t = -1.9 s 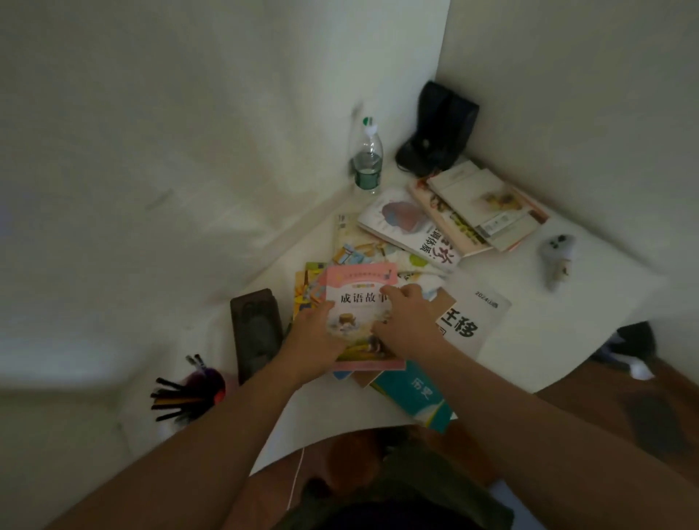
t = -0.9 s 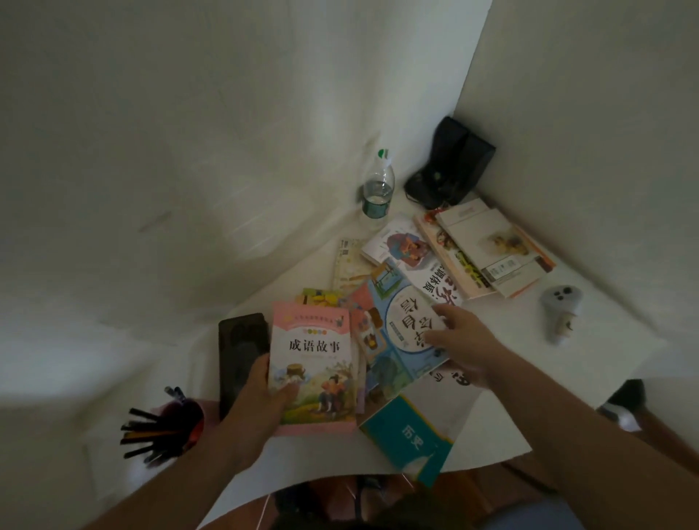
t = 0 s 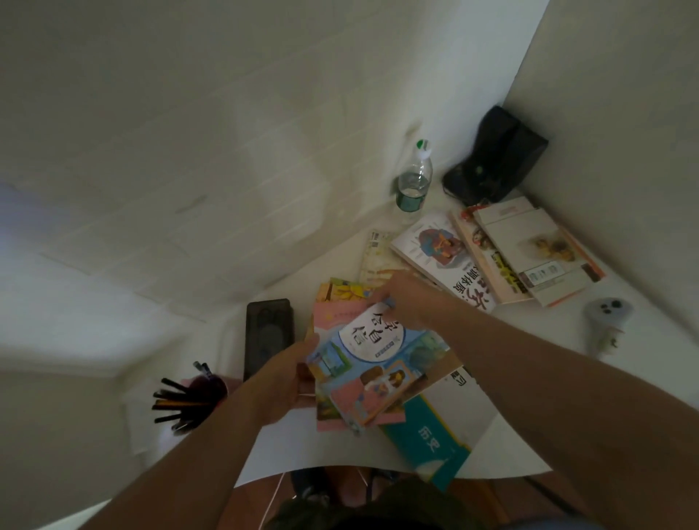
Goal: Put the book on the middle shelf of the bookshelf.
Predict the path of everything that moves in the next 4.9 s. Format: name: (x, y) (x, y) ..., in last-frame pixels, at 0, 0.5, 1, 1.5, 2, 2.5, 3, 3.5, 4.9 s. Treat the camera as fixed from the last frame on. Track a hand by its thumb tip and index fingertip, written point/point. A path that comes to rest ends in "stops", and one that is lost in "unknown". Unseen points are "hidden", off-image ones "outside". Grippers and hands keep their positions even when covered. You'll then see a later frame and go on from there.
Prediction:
pink storybook: (341, 366) (346, 365) (433, 394) (426, 395) (440, 385) (442, 428) (429, 436) (401, 436) hidden
blue illustrated book: (377, 364) (346, 331) (437, 335) (430, 335) (464, 331) (470, 369) (452, 374) (415, 372) (343, 341)
yellow illustrated book: (343, 292) (345, 311) (348, 337) (351, 346) (375, 342) (386, 344) (377, 346) (371, 339) hidden
left hand: (323, 340)/(335, 357) (337, 345)/(335, 328) (329, 344)/(318, 328) (338, 349)/(322, 330) (416, 383)/(422, 400) (387, 346)/(377, 300) (385, 352)/(351, 321) (369, 342)/(357, 333) (326, 352)/(318, 313)
right hand: (383, 313)/(369, 304) (385, 312)/(402, 292) (447, 336)/(451, 327) (442, 335)/(444, 327) (475, 331)/(482, 328) (483, 366)/(491, 358) (463, 372)/(472, 364) (428, 370)/(433, 359) (378, 327)/(378, 298)

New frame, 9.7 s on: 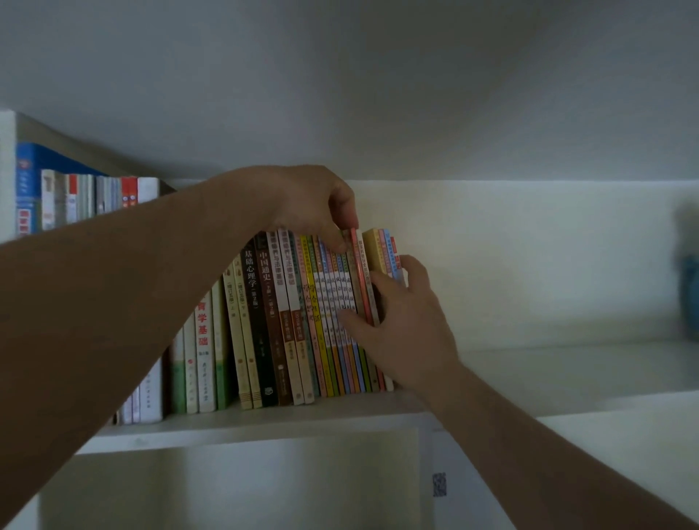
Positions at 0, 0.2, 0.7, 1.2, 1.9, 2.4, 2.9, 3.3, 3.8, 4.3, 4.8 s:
pink storybook: (387, 260) (387, 260) (387, 260) (387, 260) (390, 323) (396, 324) (357, 306) (360, 317) stops
blue illustrated book: (393, 260) (393, 260) (393, 260) (393, 260) (402, 323) (405, 324) (364, 306) (366, 317) stops
yellow illustrated book: (377, 257) (377, 257) (377, 257) (377, 257) (377, 326) (383, 324) (352, 306) (354, 317) stops
thin white book with red-marked spine: (399, 260) (399, 260) hidden hidden (380, 269) (374, 286) (369, 301) stops
bunch of brown and red books: (367, 297) (366, 303) (366, 306) (374, 298) (586, 252) (408, 282) (379, 302) (385, 306) (384, 306) (381, 307) (378, 318)
left hand: (346, 251)/(351, 234) (344, 247)/(351, 233) (346, 242)/(363, 218) (345, 242)/(357, 222) (350, 256)/(371, 255) (379, 258)/(361, 236) (371, 210)/(361, 218) (353, 238)/(349, 231) (352, 239)/(347, 233) (364, 236)/(352, 230) (373, 236)/(360, 234)
right hand: (342, 308)/(360, 273) (340, 303)/(357, 278) (359, 292)/(369, 290) (359, 297)/(384, 284) (592, 228)/(581, 221) (391, 289)/(402, 294) (333, 320)/(350, 275) (352, 350)/(361, 280) (357, 341)/(364, 285) (371, 324)/(366, 285) (377, 311)/(382, 266)

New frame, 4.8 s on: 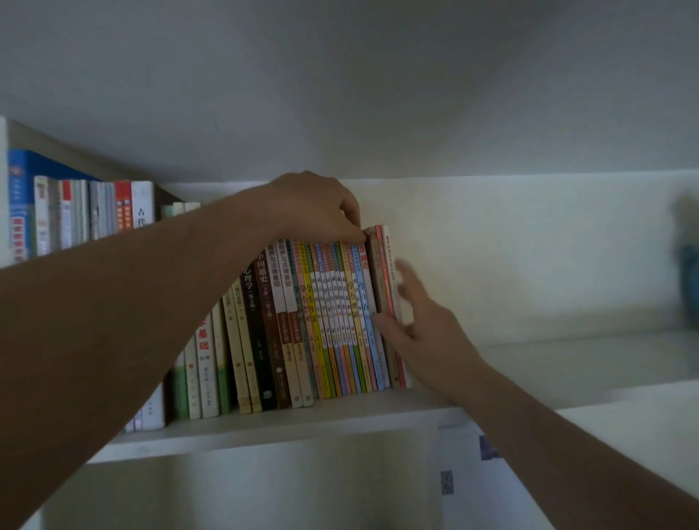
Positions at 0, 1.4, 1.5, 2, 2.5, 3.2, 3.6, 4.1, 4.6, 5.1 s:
thin white book with red-marked spine: (372, 306) (466, 282) (411, 302) (384, 298) (382, 293) hidden hidden hidden hidden hidden
left hand: (372, 234)/(359, 233) (377, 242)/(385, 227) (377, 246)/(386, 214) (372, 246)/(367, 233) (378, 247)/(363, 228) outside outside outside outside outside
right hand: (378, 310)/(382, 264) (493, 262)/(499, 275) (422, 282)/(423, 292) (378, 301)/(367, 294) (361, 326)/(372, 324) outside outside outside outside outside

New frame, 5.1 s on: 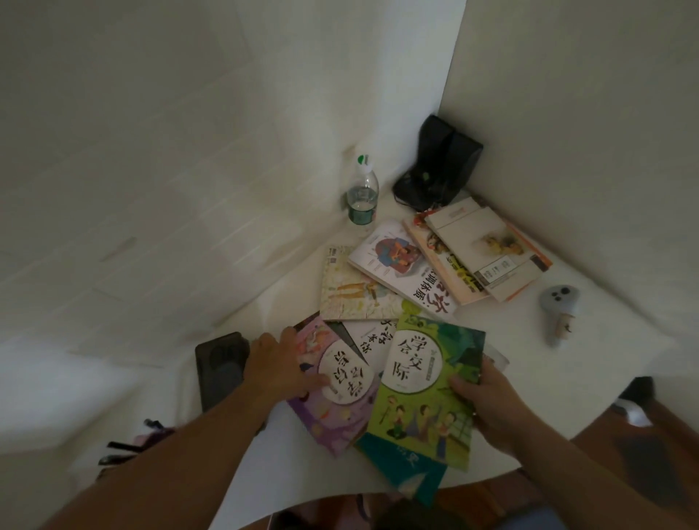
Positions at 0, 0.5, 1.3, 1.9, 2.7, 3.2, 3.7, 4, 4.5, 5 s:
green illustrated book: (427, 389) (415, 373) (403, 384) (380, 351) (345, 351) (247, 451) hidden hidden hidden hidden
purple illustrated book: (331, 382) (340, 404) (347, 419) hidden hidden (129, 408) hidden hidden hidden hidden
left hand: (328, 377)/(293, 337) (342, 421)/(340, 423) (356, 445)/(340, 432) (350, 384)/(345, 359) (334, 371)/(331, 340) outside unknown
right hand: (448, 381)/(447, 360) (433, 377)/(438, 359) (415, 394)/(412, 384) (396, 381)/(395, 344) (355, 354)/(367, 336) outside/(217, 506) unknown

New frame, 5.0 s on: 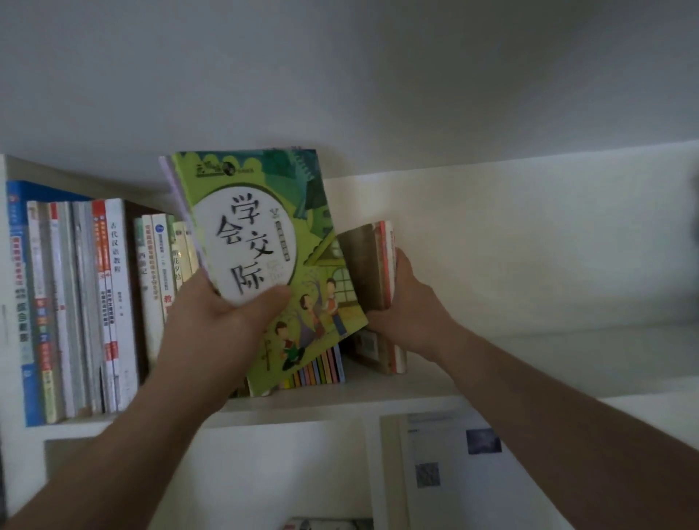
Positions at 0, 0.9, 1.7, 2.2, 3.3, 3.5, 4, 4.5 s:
blue illustrated book: (331, 286) (320, 266) hidden hidden hidden hidden hidden hidden
thin white book with red-marked spine: (394, 284) (355, 274) hidden hidden hidden hidden hidden hidden
bunch of brown and red books: (374, 290) (344, 286) hidden hidden hidden hidden hidden hidden
green illustrated book: (265, 266) (334, 292) hidden hidden hidden hidden hidden hidden
purple illustrated book: (178, 202) (326, 271) hidden hidden hidden hidden hidden hidden
left hand: (285, 287)/(264, 255) (334, 346)/(314, 278) outside/(508, 506) outside outside outside outside outside
right hand: (360, 314)/(382, 248) (325, 289)/(339, 262) (549, 517)/(527, 442) outside outside outside outside outside

